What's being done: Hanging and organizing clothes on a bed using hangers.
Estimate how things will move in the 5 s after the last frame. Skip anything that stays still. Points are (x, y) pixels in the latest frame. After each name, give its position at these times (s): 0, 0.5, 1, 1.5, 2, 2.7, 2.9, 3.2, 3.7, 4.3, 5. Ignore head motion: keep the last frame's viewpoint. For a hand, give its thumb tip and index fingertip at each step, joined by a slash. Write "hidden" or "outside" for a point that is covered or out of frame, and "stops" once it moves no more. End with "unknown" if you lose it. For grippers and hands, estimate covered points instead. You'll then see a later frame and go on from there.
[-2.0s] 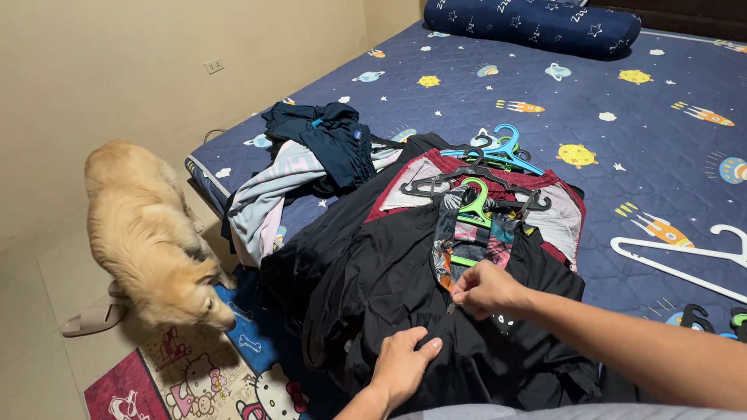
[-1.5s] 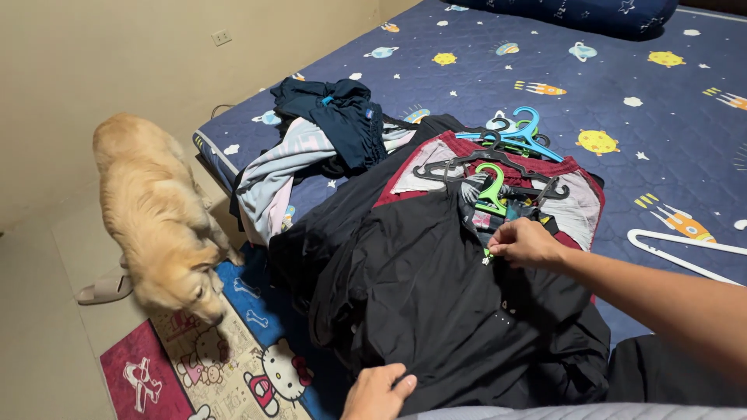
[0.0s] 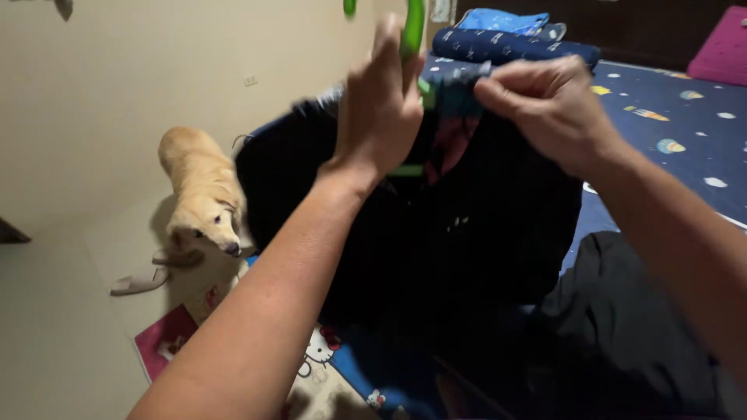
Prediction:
black zip jacket with patterned lining on green hanger: (414, 233) (415, 348) outside (678, 366) (713, 369) outside outside outside outside (357, 387) (344, 159)
plain black jacket on green hanger: (624, 321) (624, 321) (624, 321) (677, 412) (702, 394) (640, 337) (574, 361) (309, 333) outside (346, 271) (306, 153)
left hand: (412, 60)/(401, 36) (520, 137)/(478, 145) (628, 279)/(596, 297) (658, 269)/(630, 261) (695, 267)/(666, 248) outside/(678, 299) outside/(575, 350) outside (334, 372)/(367, 381) (286, 168)/(299, 188) (349, 77)/(360, 92)
right hand: (476, 100)/(470, 106) (512, 295)/(508, 280) (681, 380)/(657, 376) (718, 300)/(724, 277) (746, 285)/outside (728, 289)/(746, 270) (617, 342)/(630, 319) outside/(480, 396) outside (401, 306)/(388, 315) (421, 186)/(420, 186)

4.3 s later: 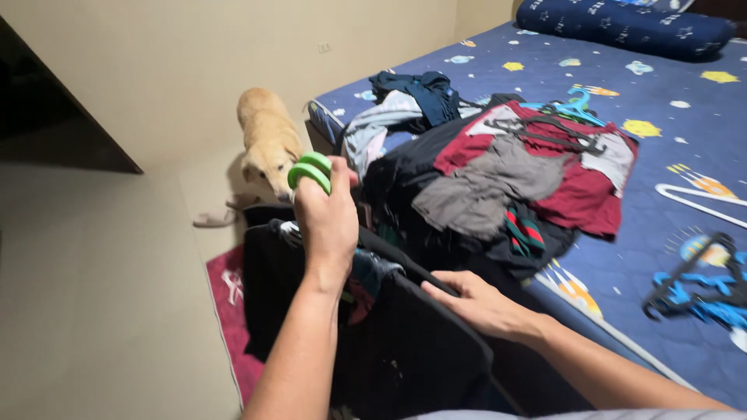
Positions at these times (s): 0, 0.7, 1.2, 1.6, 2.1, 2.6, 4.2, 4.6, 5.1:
black zip jacket with patterned lining on green hanger: (373, 344) (396, 150) (405, 116) (396, 118) (392, 120) (372, 122) (388, 120) (397, 119) (395, 121)
plain black jacket on green hanger: (385, 251) (369, 61) (380, 51) (372, 52) (365, 50) (347, 47) (407, 74) stops
black jacket with white collar on green hanger: (409, 169) (409, 169) (409, 169) (440, 98) (418, 44) (418, 44) (418, 44) (510, 213) (501, 184)
bunch of red and grey clothes on hangers: (537, 173) (537, 173) (537, 173) (537, 173) (537, 173) (547, 150) (604, 171) (580, 164) (580, 164)
left hand: (339, 161)/(349, 177) (411, 72)/(420, 85) (418, 72)/(423, 84) (406, 79)/(406, 88) (397, 80)/(393, 82) (366, 73)/(363, 74) (406, 64)/(403, 63) (397, 69)/(395, 70) (384, 70)/(381, 70)
right hand: (425, 289)/(414, 295) (472, 180)/(472, 180) (450, 152)/(434, 125) (479, 165)/(475, 161) (482, 136)/(494, 126) (537, 136)/(550, 134) (672, 194)/(686, 213) (586, 160)/(604, 163) (556, 121)/(569, 127)

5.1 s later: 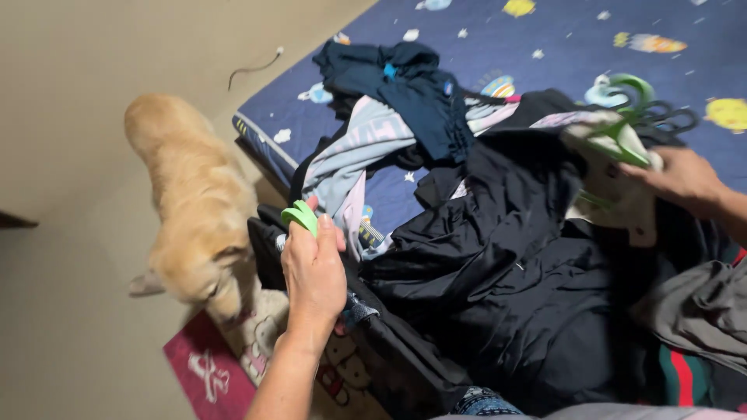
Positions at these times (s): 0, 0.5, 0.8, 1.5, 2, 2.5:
black zip jacket with patterned lining on green hanger: (379, 350) outside outside outside outside outside
plain black jacket on green hanger: (403, 327) outside outside hidden hidden outside
black jacket with white collar on green hanger: (537, 268) (483, 263) (453, 310) outside outside outside
left hand: (322, 217)/(316, 200) (169, 369)/(183, 303) outside outside outside unknown
right hand: (622, 170)/(638, 171) (577, 43)/(608, 9) (534, 80)/outside outside outside outside

